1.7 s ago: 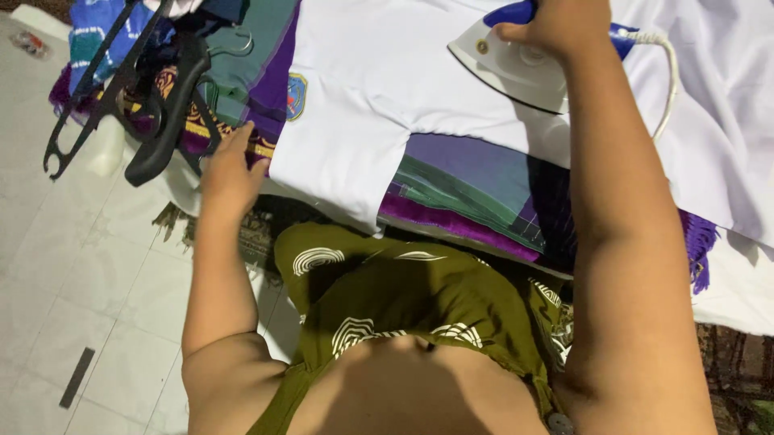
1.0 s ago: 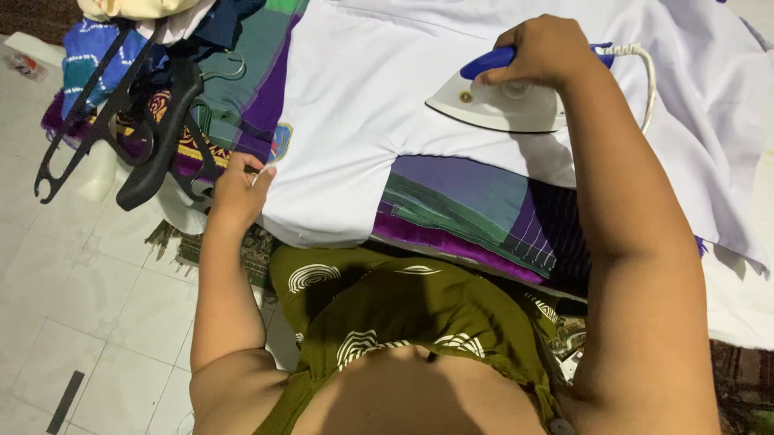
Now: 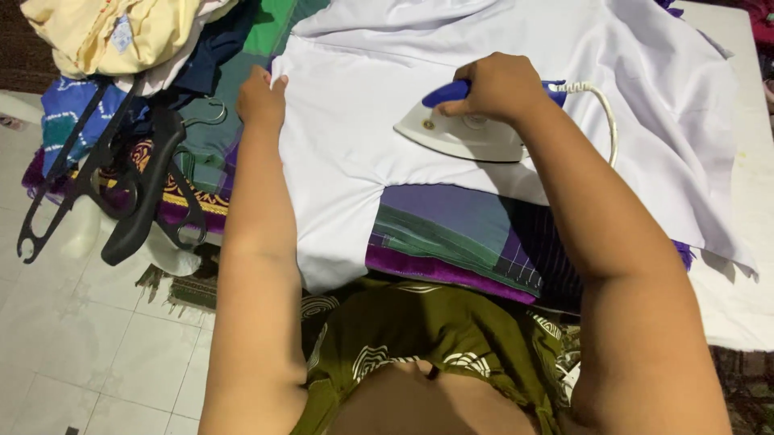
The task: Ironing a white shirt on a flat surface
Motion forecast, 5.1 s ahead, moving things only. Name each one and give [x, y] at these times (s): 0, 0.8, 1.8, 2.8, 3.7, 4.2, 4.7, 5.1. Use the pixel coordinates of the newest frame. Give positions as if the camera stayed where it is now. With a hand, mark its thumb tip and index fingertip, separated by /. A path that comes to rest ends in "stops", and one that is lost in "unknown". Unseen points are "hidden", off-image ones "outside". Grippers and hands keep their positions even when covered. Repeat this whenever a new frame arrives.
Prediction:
blue and white electric iron: [476, 123] [453, 86] [433, 84] [500, 99] [497, 94] [481, 91] [427, 74] [399, 61]
white shirt with sleeve badge: [490, 111] [489, 111] [494, 116] [495, 123] [506, 130] [502, 131] [501, 115] [504, 110]
left hand: [286, 78]/[269, 80] [279, 70]/[264, 79] [285, 76]/[272, 85] [285, 76]/[271, 85] [306, 50]/[290, 51] [299, 45]/[289, 50] [297, 39]/[291, 47] [305, 39]/[295, 47]
right hand: [439, 116]/[462, 81] [412, 60]/[449, 46] [393, 58]/[422, 41] [467, 76]/[500, 56] [459, 77]/[496, 63] [445, 72]/[479, 59] [390, 58]/[421, 42] [360, 38]/[384, 16]

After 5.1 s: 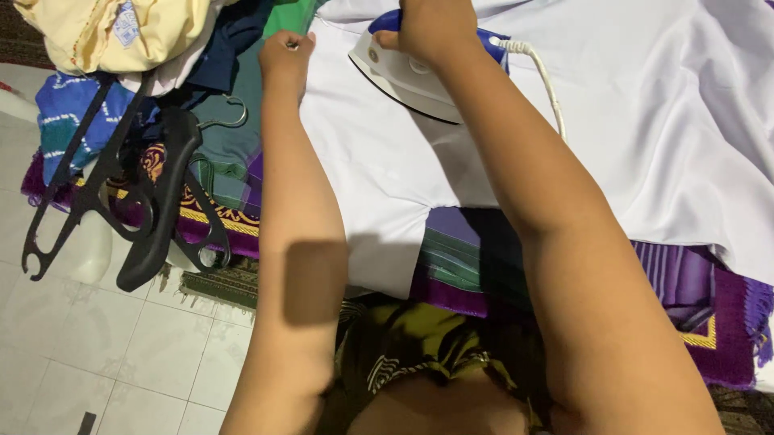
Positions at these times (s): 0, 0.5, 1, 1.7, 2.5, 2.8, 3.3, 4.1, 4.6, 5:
blue and white electric iron: [421, 68] [385, 53] [407, 57] [575, 92] [576, 101] [563, 102] [500, 88] [391, 45] [380, 38] [419, 58]
white shirt with sleeve badge: [532, 115] [531, 110] [540, 109] [545, 132] [549, 134] [552, 134] [554, 125] [546, 104] [540, 100] [546, 110]
left hand: [313, 35]/[302, 44] [324, 67]/[303, 64] [316, 62]/[299, 55] [310, 56]/[291, 46] [323, 35]/[308, 36] [322, 36]/[307, 39] [319, 37]/[312, 41] [318, 75]/[282, 40] [318, 81]/[287, 61] [317, 75]/[292, 64]
right hand: [377, 41]/[405, 15] [338, 20]/outside [363, 31]/[389, 3] [543, 61]/[581, 40] [546, 70]/[584, 41] [525, 90]/[558, 56] [458, 74]/[497, 45] [343, 24]/[379, 7] [330, 22]/outside [378, 32]/[413, 11]

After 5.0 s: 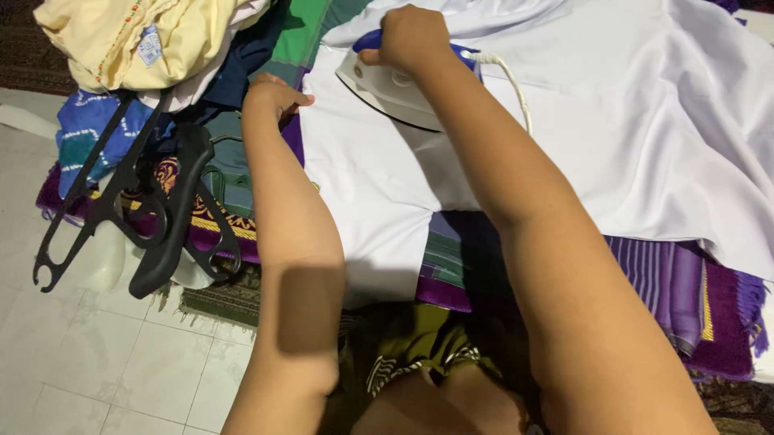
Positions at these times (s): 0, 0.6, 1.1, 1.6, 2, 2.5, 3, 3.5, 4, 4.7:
blue and white electric iron: [404, 82] [506, 106] [555, 122] [533, 166] [496, 145] [485, 127] [476, 141] [432, 119] [389, 87] [365, 91]
white shirt with sleeve badge: [526, 127] [527, 137] [535, 148] [538, 150] [525, 139] [520, 138] [528, 138] [521, 132] [518, 128] [511, 120]
left hand: [311, 99]/[288, 89] [320, 84]/[295, 92] [320, 83]/[297, 90] [321, 91]/[298, 97] [305, 91]/[281, 102] [294, 118]/[283, 131] [294, 117]/[283, 130] [293, 118]/[284, 132] [294, 120]/[285, 134] [289, 108]/[270, 119]
right hand: [365, 60]/[397, 41] [466, 82]/[507, 67] [517, 98]/[558, 79] [493, 162]/[522, 137] [452, 127]/[487, 106] [445, 109]/[478, 89] [435, 144]/[459, 105] [391, 113]/[414, 79] [346, 75]/[367, 39] [322, 89]/[346, 63]

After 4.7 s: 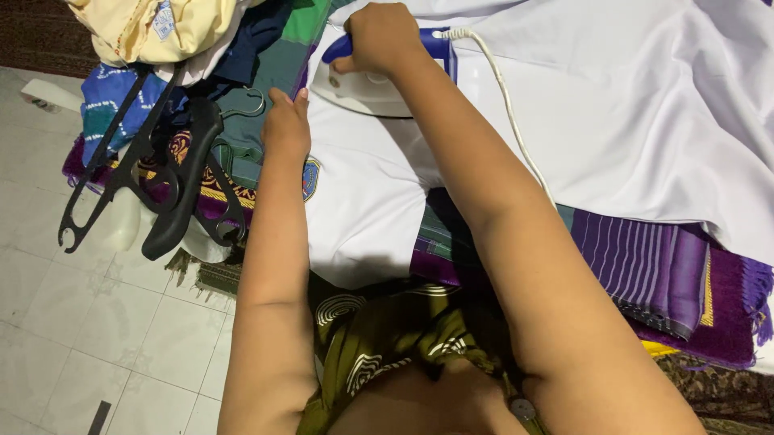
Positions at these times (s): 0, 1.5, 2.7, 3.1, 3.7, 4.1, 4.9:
blue and white electric iron: [380, 75] [505, 149] [519, 82] [512, 124] [525, 132] [529, 86] [421, 59]
white shirt with sleeve badge: [526, 109] [530, 116] [529, 124] [538, 120] [531, 124] [534, 128] [537, 119]
left hand: [305, 91]/[287, 102] [307, 94]/[297, 113] [306, 100]/[286, 99] stops
right hand: [338, 71]/[362, 47] [469, 152]/[493, 116] [479, 64]/[518, 39] [475, 119]/[502, 74] [485, 124]/[522, 95] [492, 61]/[528, 34] [380, 43]/[409, 19]

